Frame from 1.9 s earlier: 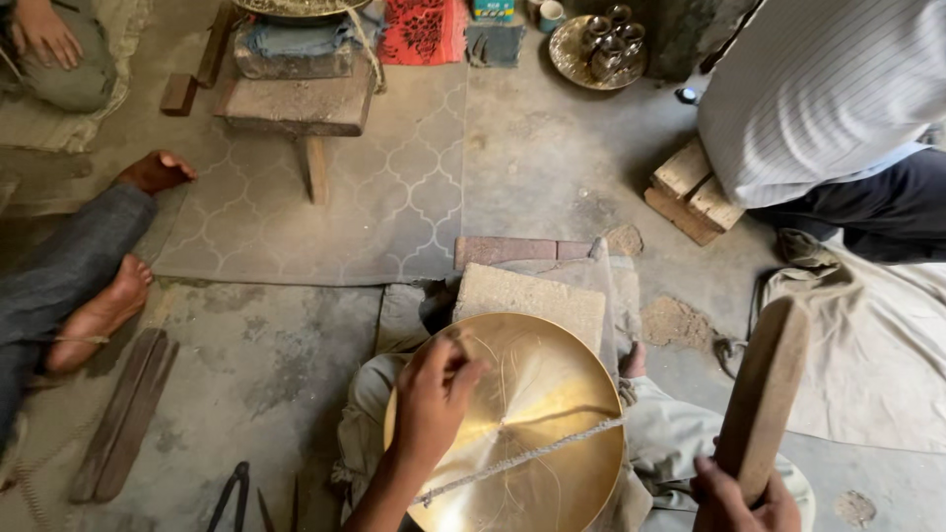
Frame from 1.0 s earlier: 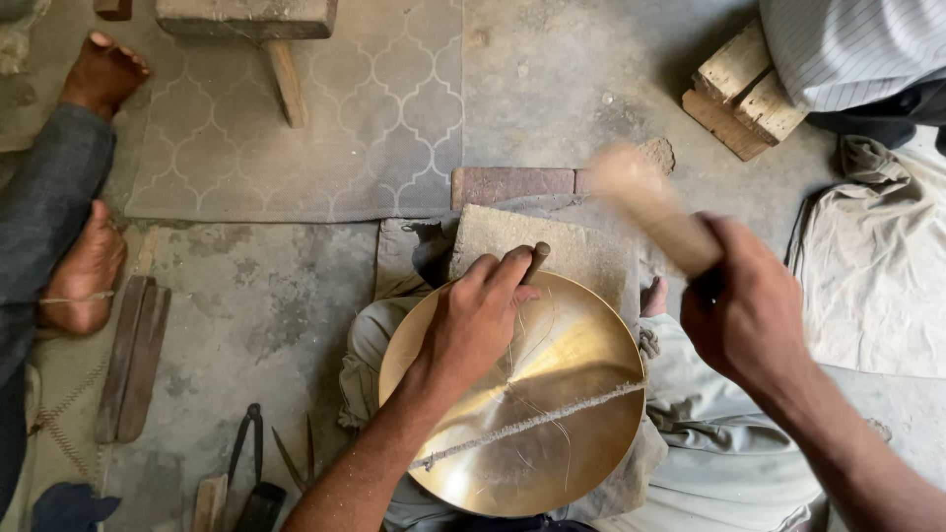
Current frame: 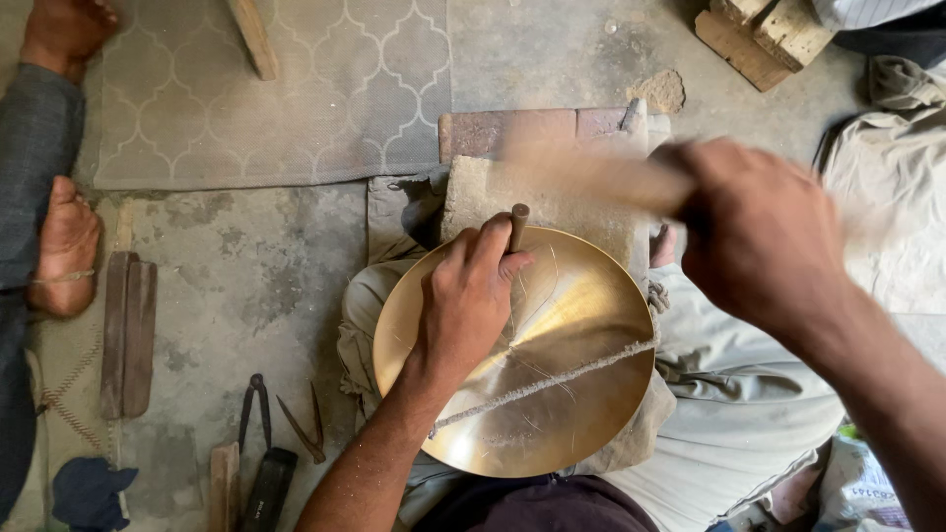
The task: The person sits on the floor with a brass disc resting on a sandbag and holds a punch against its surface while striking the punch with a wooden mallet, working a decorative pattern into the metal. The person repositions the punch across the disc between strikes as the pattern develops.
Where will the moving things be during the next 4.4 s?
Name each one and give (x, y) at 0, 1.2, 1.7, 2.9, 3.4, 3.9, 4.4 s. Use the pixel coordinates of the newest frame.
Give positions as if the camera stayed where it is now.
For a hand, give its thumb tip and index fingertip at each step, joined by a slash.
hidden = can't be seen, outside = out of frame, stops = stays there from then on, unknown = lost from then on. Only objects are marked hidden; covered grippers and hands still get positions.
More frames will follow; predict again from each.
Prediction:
wooden mallet stick: (665, 189) (686, 140) (689, 155) (670, 242) (671, 250) (750, 354) (820, 430)
small engraving punch: (516, 232) (511, 254) (518, 266) (528, 293) (525, 302) (456, 335) (532, 283)
left hand: (526, 259)/(508, 222) (531, 273)/(505, 245) (532, 286)/(510, 259) (541, 313)/(524, 279) (541, 325)/(521, 289) (489, 339)/(473, 309) (563, 302)/(539, 267)
right hand: (695, 195)/(666, 163) (698, 196)/(701, 132) (694, 210)/(694, 156) (709, 256)/(689, 211) (703, 262)/(692, 223) (775, 391)/(781, 341) (774, 449)/(797, 425)

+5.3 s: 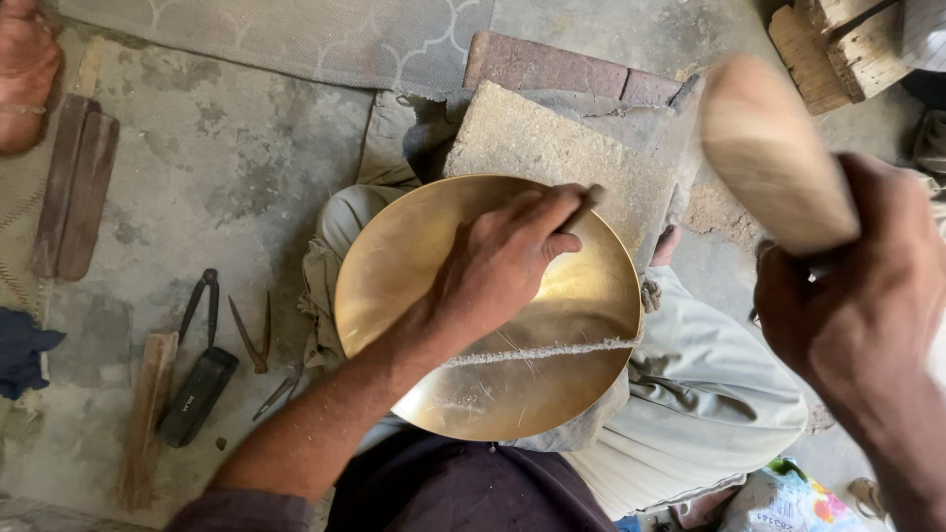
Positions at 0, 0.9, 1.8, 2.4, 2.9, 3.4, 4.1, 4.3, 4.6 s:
wooden mallet stick: (806, 207) (571, 241) (817, 255) (773, 332) (842, 279) (768, 288) (718, 226) (644, 205) (743, 229)
small engraving punch: (578, 213) hidden (610, 235) (575, 209) (616, 230) (597, 239) (497, 239) (508, 243) (563, 242)
left hand: (580, 242)/(585, 194) (515, 264)/(505, 291) (586, 249)/(608, 221) (589, 245)/(586, 192) (592, 258)/(623, 211) (586, 256)/(602, 214) (531, 255)/(499, 233) (543, 260)/(513, 249) (571, 266)/(569, 224)
right hand: (777, 224)/(800, 175) (637, 232)/(626, 144) (805, 296)/(829, 242) (754, 365)/(793, 320) (812, 306)/(857, 260) (816, 316)/(834, 281) (751, 239)/(747, 200) (749, 226)/(723, 167) (791, 264)/(783, 197)

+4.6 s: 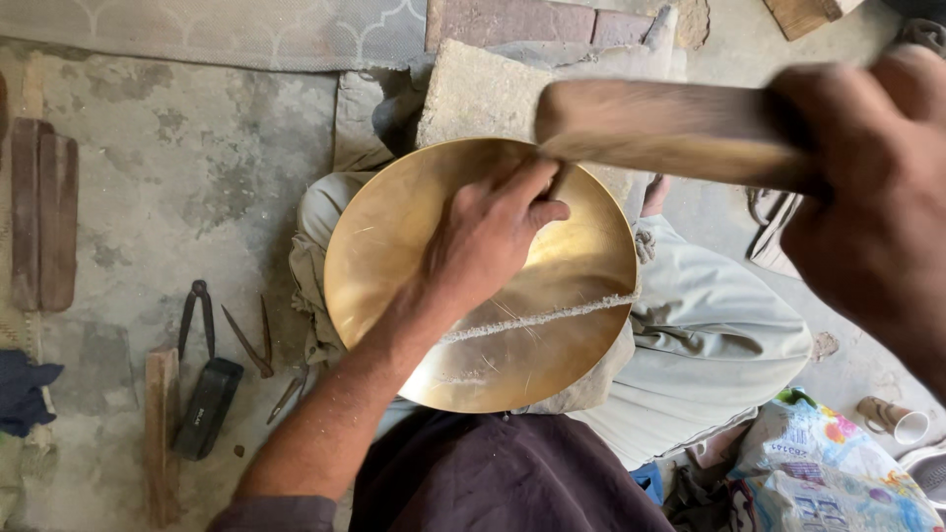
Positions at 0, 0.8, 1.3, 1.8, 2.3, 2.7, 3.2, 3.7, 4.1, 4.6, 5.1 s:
wooden mallet stick: (739, 136) (754, 223) (768, 228) (821, 199) (817, 130) (642, 124) (658, 136) (737, 196) (791, 207) (788, 165) (603, 155)
small engraving punch: (556, 183) (615, 198) (560, 166) (601, 181) (575, 174) (497, 196) (503, 199) (532, 169) (594, 188) (572, 181) (489, 217)
left hand: (566, 208)/(560, 164) (575, 214)/(612, 182) (565, 202)/(567, 159) (561, 205)/(599, 166) (557, 202)/(572, 155) (523, 206)/(494, 193) (525, 203)/(500, 193) (539, 205)/(531, 152) (553, 210)/(592, 172) (549, 209)/(571, 168) (508, 217)/(484, 213)
right hand: (791, 164)/(777, 94) (758, 246)/(781, 211) (763, 267)/(781, 235) (742, 250)/(791, 199) (751, 210)/(783, 158) (732, 172)/(696, 87) (712, 128)/(689, 62) (762, 221)/(766, 169) (730, 260)/(762, 200) (752, 218)/(754, 174) (687, 166)/(646, 97)

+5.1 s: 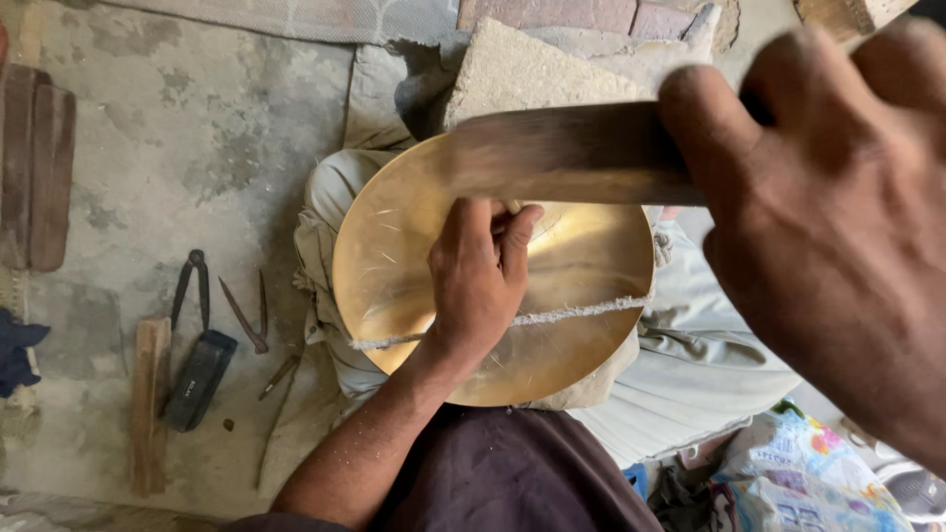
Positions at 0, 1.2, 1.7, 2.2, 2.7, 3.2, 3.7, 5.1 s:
wooden mallet stick: (650, 154) (797, 146) (756, 302) (757, 230) (779, 218) (794, 378) (753, 455) outside
small engraving punch: (513, 208) (581, 177) (642, 248) (605, 169) (606, 172) (323, 261) (310, 422) (307, 428)
left hand: (533, 210)/(508, 204) (577, 215)/(579, 174) (589, 228)/(618, 225) (585, 205)/(604, 151) (575, 202)/(602, 158) (372, 275)/(345, 260) (352, 442)/(325, 407) (342, 448)/(303, 401)
right hand: (738, 173)/(705, 96) (814, 186)/(834, 104) (709, 317)/(751, 300) (756, 253)/(766, 217) (804, 251)/(824, 195) (741, 378)/(775, 369) (716, 434)/(724, 430) outside/(754, 524)

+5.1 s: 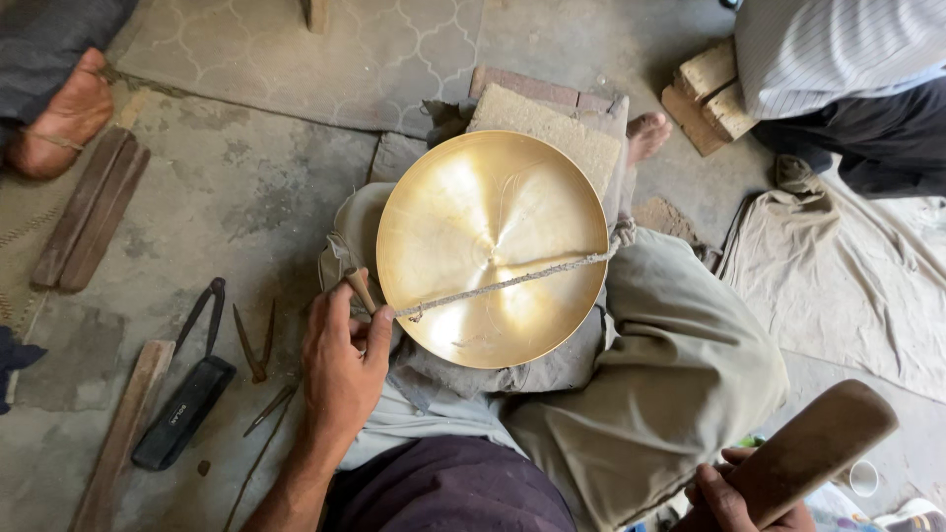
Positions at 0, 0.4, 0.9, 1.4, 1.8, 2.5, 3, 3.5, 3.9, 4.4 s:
wooden mallet stick: (783, 470) (778, 337) (706, 118) (660, 95) (633, 59) (722, 175) (735, 189) (747, 158) (683, 139) (630, 118)
small engraving punch: (364, 293) (488, 146) (559, 129) (551, 141) (530, 149) (599, 159) (568, 131) (585, 141) (574, 144) hidden
left hand: (389, 310)/(363, 272) (513, 172)/(492, 157) (567, 149)/(557, 117) (562, 146)/(549, 135) (551, 157)/(532, 160) (583, 177)/(597, 147) (575, 155)/(581, 122) (573, 164)/(583, 127) (568, 165)/(573, 131) (549, 159)/(533, 152)
right hand: (710, 474)/(731, 459) (716, 371)/(748, 346) (723, 149)/(741, 98) (707, 102)/(685, 55) (667, 67)/(646, 27) (695, 210)/(736, 153) (696, 221)/(742, 190) (702, 213)/(739, 179) (699, 150)/(702, 108) (699, 137)/(664, 84)

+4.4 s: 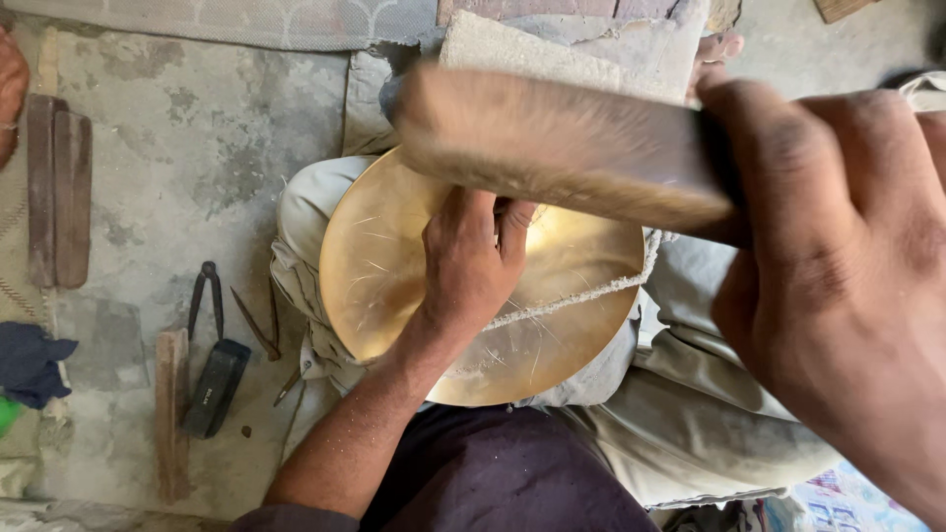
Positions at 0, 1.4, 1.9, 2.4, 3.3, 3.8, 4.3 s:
wooden mallet stick: (665, 170) (798, 372) (733, 232) (780, 119) (746, 57) (753, 232) (757, 237)
small engraving punch: hidden (324, 292) (536, 147) (550, 153) (507, 167) (595, 200) (536, 158)
left hand: (539, 192)/(515, 178) (362, 318)/(336, 289) (545, 188)/(535, 132) (546, 192)/(551, 134) (528, 187)/(506, 156) (556, 210)/(610, 179) (545, 201)/(531, 156)
right hand: (790, 220)/(737, 114) (732, 372)/(769, 363) (747, 254)/(761, 202) (811, 147)/(801, 68) (784, 121)/(748, 24) (776, 258)/(800, 212) (780, 248)/(799, 196)

